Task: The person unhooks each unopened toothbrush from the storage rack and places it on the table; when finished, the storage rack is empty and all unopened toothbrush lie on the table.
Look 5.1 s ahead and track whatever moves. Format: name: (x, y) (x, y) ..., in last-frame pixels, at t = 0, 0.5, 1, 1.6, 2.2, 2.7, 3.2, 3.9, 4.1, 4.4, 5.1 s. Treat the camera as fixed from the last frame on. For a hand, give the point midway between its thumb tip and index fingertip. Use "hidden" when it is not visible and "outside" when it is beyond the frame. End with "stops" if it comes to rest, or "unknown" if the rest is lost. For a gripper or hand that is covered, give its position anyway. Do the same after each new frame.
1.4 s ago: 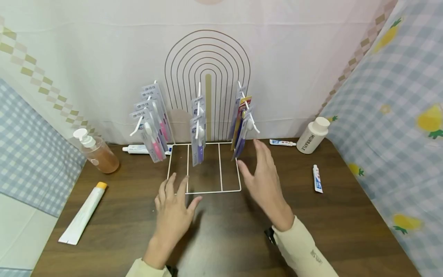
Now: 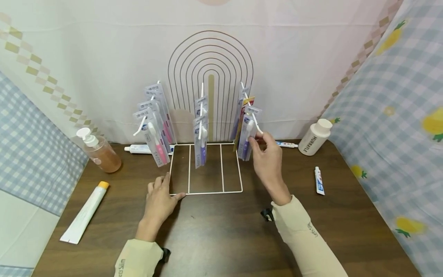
purple toothbrush in white pack: (247, 135) (261, 134) (255, 165) (250, 174) stops
blue toothbrush in yellow pack: (241, 125) (241, 125) (241, 125) (241, 125) (241, 125) (241, 125) (241, 125) (243, 125) (246, 125) (252, 128) (262, 159)
right hand: (253, 137) (265, 137) (258, 155) (254, 165) (253, 165) (256, 158) (249, 127) (247, 126) (250, 125) (256, 127) (265, 151)

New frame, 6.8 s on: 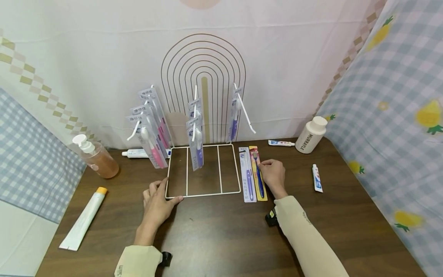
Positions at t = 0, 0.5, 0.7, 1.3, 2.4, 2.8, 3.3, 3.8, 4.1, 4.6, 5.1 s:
purple toothbrush in white pack: (235, 116) (235, 116) (235, 116) (236, 115) (258, 132) (267, 160) (268, 170) stops
right hand: (262, 164) (262, 164) (262, 157) (238, 116) (262, 129) (268, 150) (270, 160) (271, 162) (271, 163) (266, 151) (217, 143)

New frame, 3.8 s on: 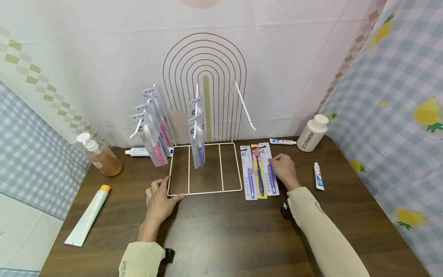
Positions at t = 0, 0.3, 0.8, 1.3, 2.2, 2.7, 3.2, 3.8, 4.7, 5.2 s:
purple toothbrush in white pack: (197, 142) (197, 142) (197, 142) (197, 142) (202, 140) (211, 142) (230, 151) (275, 163) (281, 175) (282, 176)
right hand: (272, 160) (273, 161) (267, 150) (219, 141) (208, 141) (218, 142) (236, 148) (278, 151) (282, 162) (283, 163)

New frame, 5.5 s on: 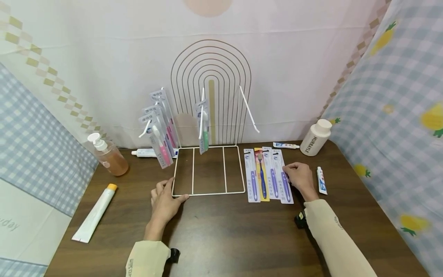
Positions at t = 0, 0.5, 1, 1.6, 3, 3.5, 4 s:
green toothbrush in white pack: (204, 128) (204, 128) (204, 128) (201, 130) (270, 157) (294, 175) (293, 178)
right hand: (285, 167) (283, 159) (223, 132) (207, 127) (273, 146) (295, 161) (295, 165)

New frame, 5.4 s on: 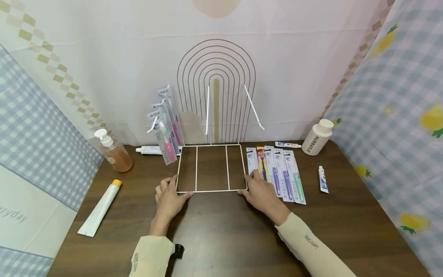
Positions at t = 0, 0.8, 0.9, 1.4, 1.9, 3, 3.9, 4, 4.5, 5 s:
pink toothbrush in white pack: (163, 139) (163, 139) (163, 139) (165, 139) (175, 142) (170, 189) (162, 191) (161, 191) (158, 192) (154, 198)
left hand: (185, 182) (162, 154) (160, 149) (164, 145) (174, 148) (171, 187) (165, 187) stops

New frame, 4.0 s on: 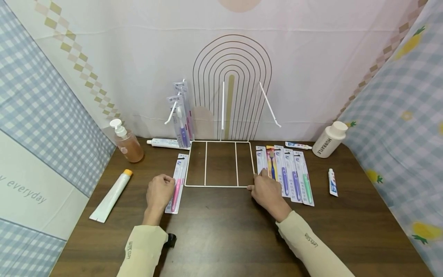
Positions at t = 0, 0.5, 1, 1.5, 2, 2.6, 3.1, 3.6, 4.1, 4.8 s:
purple toothbrush in white pack: (181, 124) (181, 124) (181, 124) (181, 124) (180, 125) (190, 131) (184, 159) (169, 178) (169, 182) (167, 182)
left hand: (174, 180) (175, 182) (175, 179) (176, 140) (179, 135) (185, 140) (180, 165) (169, 179) (167, 184) (166, 183)

